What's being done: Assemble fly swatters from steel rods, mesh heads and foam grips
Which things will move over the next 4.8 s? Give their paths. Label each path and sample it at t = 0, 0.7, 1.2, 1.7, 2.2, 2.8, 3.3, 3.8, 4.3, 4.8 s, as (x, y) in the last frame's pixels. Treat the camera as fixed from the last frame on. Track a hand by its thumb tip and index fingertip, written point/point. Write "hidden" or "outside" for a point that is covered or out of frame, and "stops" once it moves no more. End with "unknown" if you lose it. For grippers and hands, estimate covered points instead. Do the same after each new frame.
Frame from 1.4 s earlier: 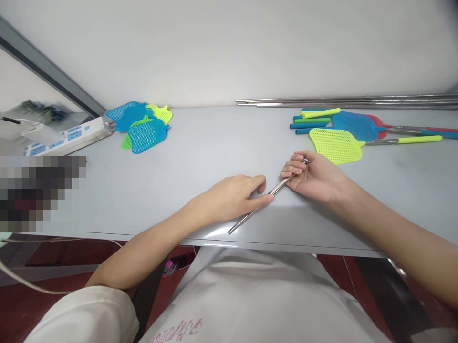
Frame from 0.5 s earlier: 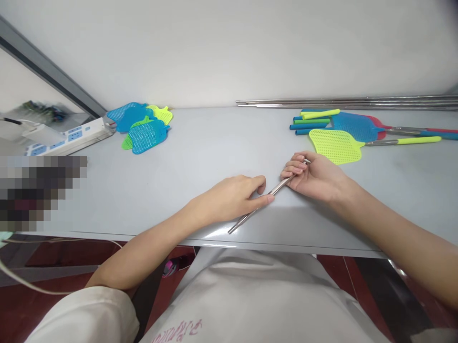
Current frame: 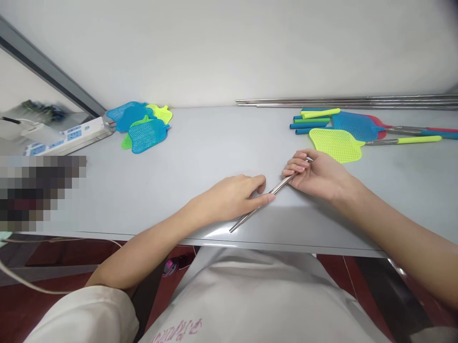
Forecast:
steel rod: (272, 193) (271, 199) (271, 201) (271, 202) (271, 203) (271, 204) (271, 205) stops

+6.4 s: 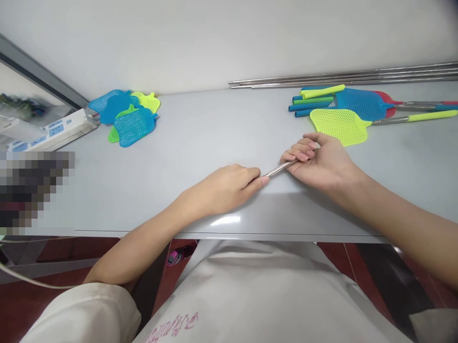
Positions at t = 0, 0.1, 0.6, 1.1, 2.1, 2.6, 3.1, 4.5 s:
steel rod: (270, 174) (270, 174) (272, 168) (277, 174) (282, 172) (284, 163) (283, 161) (285, 157)
blue mesh swatter head: (135, 127) (135, 127) (135, 127) (135, 127) (135, 127) (135, 127) (135, 127) (189, 113)
left hand: (270, 180)/(250, 194) (269, 181)/(251, 194) (264, 177)/(253, 187) (269, 183)/(261, 193) (277, 180)/(259, 195) (270, 171)/(256, 188) (193, 126)/(190, 125) (206, 122)/(191, 109)
right hand: (303, 138)/(317, 148) (304, 138)/(318, 149) (309, 137)/(320, 151) (312, 137)/(323, 154) (313, 125)/(327, 146) (321, 120)/(333, 137) (326, 116)/(337, 133) (329, 118)/(340, 129)

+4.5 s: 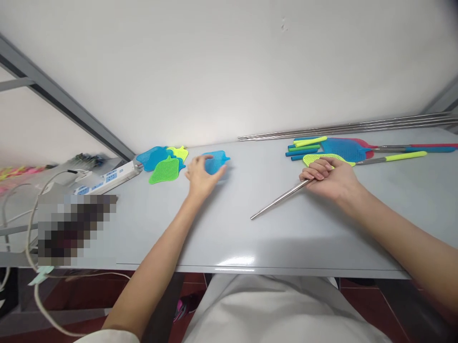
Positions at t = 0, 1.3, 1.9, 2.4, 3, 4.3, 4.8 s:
steel rod: (291, 192) (293, 192) (291, 197) (284, 218) (284, 219) (283, 224) (283, 226)
blue mesh swatter head: (213, 162) (238, 192) (238, 192) (237, 197) stops
left hand: (225, 168)/(214, 159) (247, 186)/(241, 172) (244, 182)/(241, 176) (242, 179)/(238, 181) stops
right hand: (319, 162)/(330, 170) (319, 164)/(330, 169) (314, 167)/(326, 172) (297, 178)/(311, 183) (297, 178)/(310, 184) (294, 182)/(306, 186) (294, 181)/(306, 186)

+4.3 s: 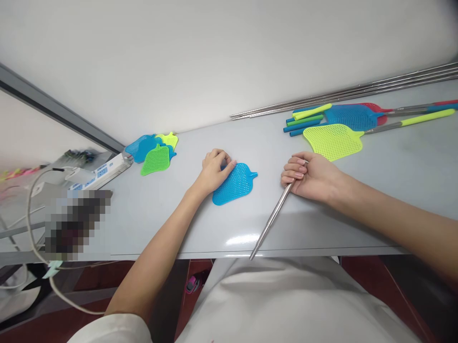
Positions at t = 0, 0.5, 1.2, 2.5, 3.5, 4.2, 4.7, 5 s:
steel rod: (279, 207) (279, 208) (280, 208) (280, 211) (280, 215) (282, 173) (295, 151) (285, 155)
blue mesh swatter head: (233, 184) (233, 184) (233, 184) (233, 184) (233, 184) (234, 183) (244, 221) (244, 221)
left hand: (235, 162)/(230, 167) (234, 162)/(230, 166) (234, 162)/(231, 166) (234, 162)/(231, 166) (234, 162)/(231, 165) (233, 152)/(238, 156) (248, 156)/(260, 160) (260, 164)/(274, 171)
right hand: (291, 161)/(304, 165) (290, 160)/(304, 165) (290, 161)/(305, 164) (288, 163)/(303, 165) (285, 166)/(301, 168) (315, 139)/(328, 148) (341, 124)/(350, 140) (339, 126)/(347, 139)

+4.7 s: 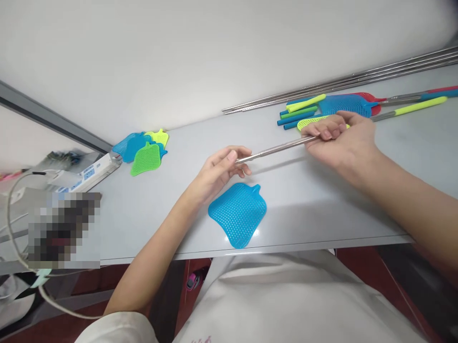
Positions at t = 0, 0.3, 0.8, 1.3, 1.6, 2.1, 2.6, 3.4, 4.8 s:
steel rod: (288, 145) (279, 149) (282, 161) (278, 165) (275, 164) (276, 158) (273, 159) (301, 152) (301, 152)
blue mesh swatter head: (238, 213) (238, 213) (238, 213) (238, 213) (238, 213) (238, 213) (238, 213) (236, 221) (229, 227)
left hand: (239, 152)/(253, 155) (252, 159)/(267, 167) (259, 176)/(259, 192) (252, 178)/(251, 193) (249, 178)/(248, 194) (248, 175)/(247, 190) (249, 174)/(250, 187) (264, 224)/(256, 181) (254, 194)/(248, 197)
right hand: (336, 116)/(344, 131) (333, 118)/(342, 131) (327, 119)/(340, 129) (320, 120)/(334, 138) (318, 119)/(332, 140) (324, 111)/(337, 131) (313, 122)/(327, 134) (334, 116)/(349, 117) (332, 120)/(347, 121)

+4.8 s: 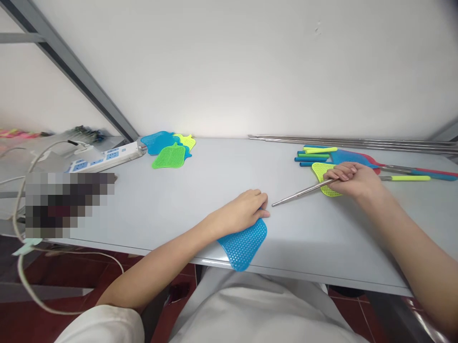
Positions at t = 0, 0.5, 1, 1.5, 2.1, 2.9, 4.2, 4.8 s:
steel rod: (312, 188) (312, 188) (312, 190) (310, 192) (304, 198) (301, 201) (299, 206) (299, 207)
blue mesh swatter head: (243, 238) (238, 234) stops
left hand: (270, 214)/(264, 215) (277, 216)/(266, 209) (269, 217)/(257, 212) stops
right hand: (344, 169)/(355, 173) (345, 169)/(356, 173) (343, 169)/(353, 173) (339, 171)/(350, 173) (329, 175)/(340, 177) (323, 178)/(335, 180) (318, 180)/(329, 181) (318, 181)/(328, 181)

